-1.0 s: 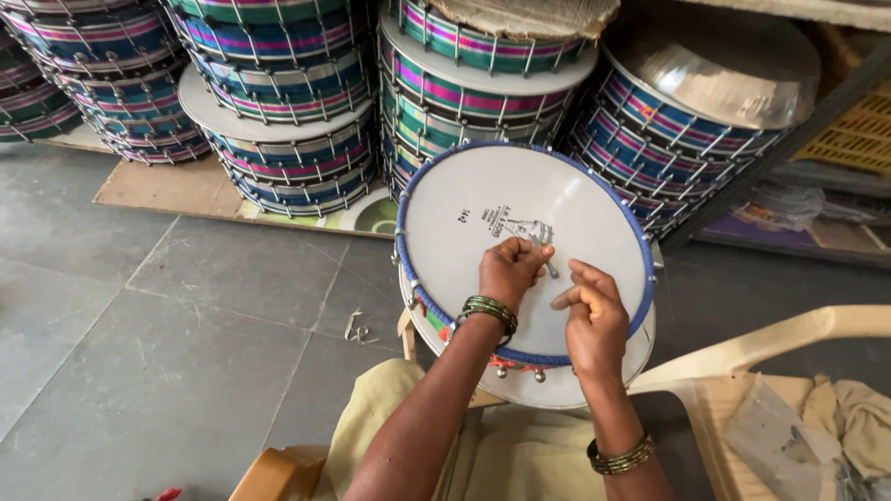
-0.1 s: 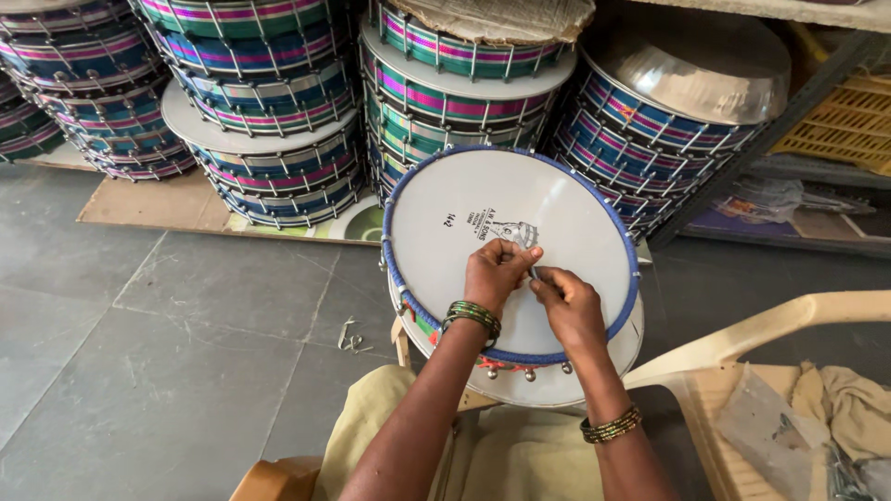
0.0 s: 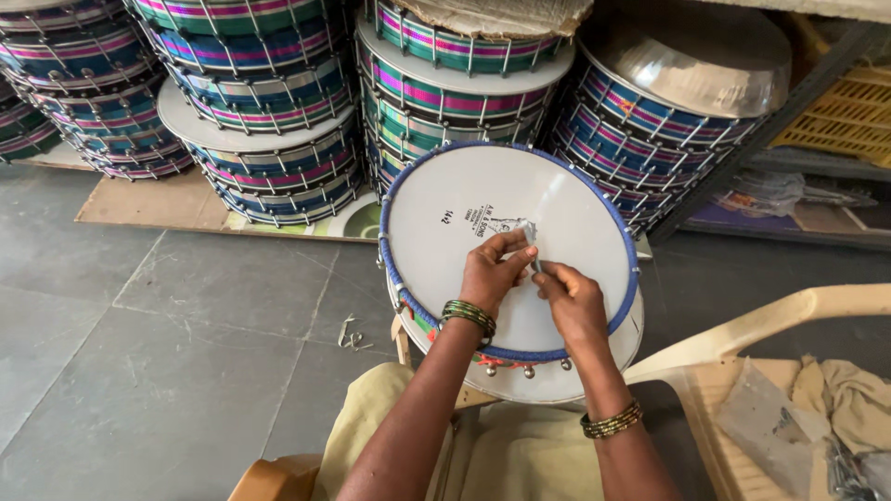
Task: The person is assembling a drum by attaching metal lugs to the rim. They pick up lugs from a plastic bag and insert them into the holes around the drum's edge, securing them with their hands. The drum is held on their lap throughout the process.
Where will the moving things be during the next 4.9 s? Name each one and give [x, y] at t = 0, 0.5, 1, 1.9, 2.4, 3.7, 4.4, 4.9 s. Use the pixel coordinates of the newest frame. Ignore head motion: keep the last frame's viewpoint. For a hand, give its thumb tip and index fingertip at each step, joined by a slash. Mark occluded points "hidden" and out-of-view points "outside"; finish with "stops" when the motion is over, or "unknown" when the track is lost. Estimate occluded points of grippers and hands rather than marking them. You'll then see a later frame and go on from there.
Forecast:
metal hook bolt (drum lug): [535, 256] [532, 259] [527, 257] [525, 254] [522, 255] [559, 314] [577, 360] [522, 366]
left hand: [534, 251]/[528, 243] [536, 254]/[527, 252] [531, 259]/[532, 250] [529, 261]/[533, 251] [527, 255]/[526, 253] [501, 343]/[502, 329] [491, 362]/[492, 377] [478, 355]/[493, 374]
right hand: [537, 278]/[536, 267] [533, 281]/[534, 275] [531, 284]/[533, 275] [534, 283]/[542, 275] [533, 283]/[544, 275] [577, 317]/[571, 302] [596, 365]/[591, 351] [532, 373]/[535, 359]

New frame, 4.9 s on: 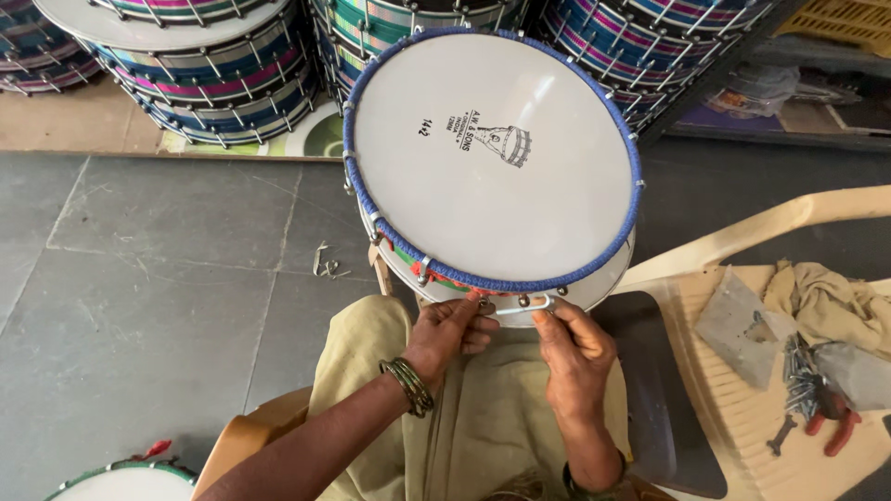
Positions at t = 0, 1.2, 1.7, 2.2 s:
metal hook bolt (drum lug): [526, 308] [493, 290] [493, 293] [486, 297]
left hand: [474, 295]/[490, 313] [477, 301]/[485, 314] [480, 305]/[482, 325] [507, 306]/[500, 290]
right hand: [538, 315]/[541, 299] [495, 294]/[507, 284] [493, 295]/[501, 276] [484, 362]/[482, 357]

